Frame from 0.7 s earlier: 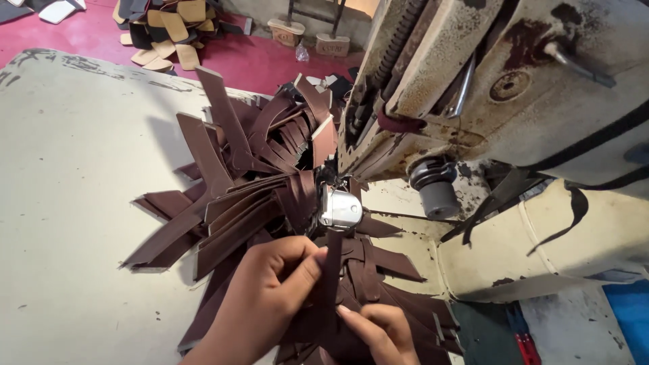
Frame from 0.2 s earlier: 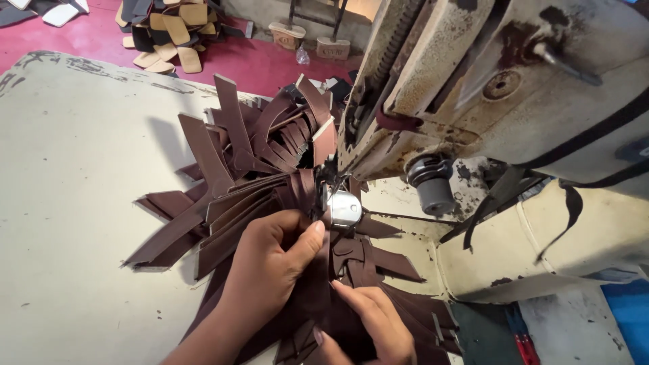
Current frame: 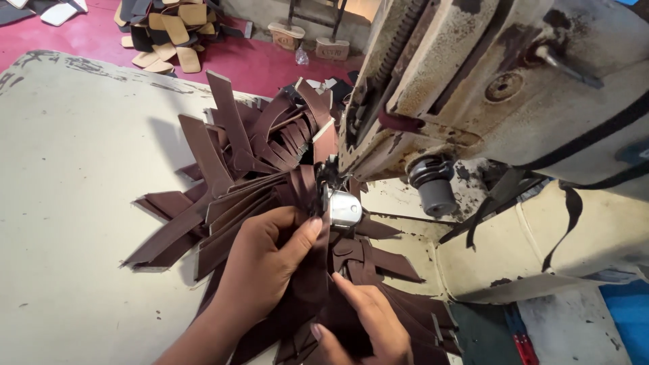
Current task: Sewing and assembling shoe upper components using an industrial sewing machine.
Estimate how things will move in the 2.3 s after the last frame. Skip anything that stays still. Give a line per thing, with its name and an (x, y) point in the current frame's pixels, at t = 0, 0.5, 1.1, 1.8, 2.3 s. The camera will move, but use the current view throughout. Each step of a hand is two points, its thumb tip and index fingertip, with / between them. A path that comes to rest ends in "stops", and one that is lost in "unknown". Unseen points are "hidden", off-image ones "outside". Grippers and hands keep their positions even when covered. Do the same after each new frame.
brown leather shoe strap piece: (314, 274) (320, 251) (326, 223) (319, 218) (324, 230)
left hand: (316, 229)/(324, 240) (305, 247)/(306, 230) (306, 198)/(327, 197) (302, 221)/(305, 193) (300, 204)/(294, 199)
right hand: (318, 335)/(334, 280) (335, 311)/(349, 259) (330, 269)/(344, 225) (327, 270)/(332, 231) (350, 270)/(337, 230)

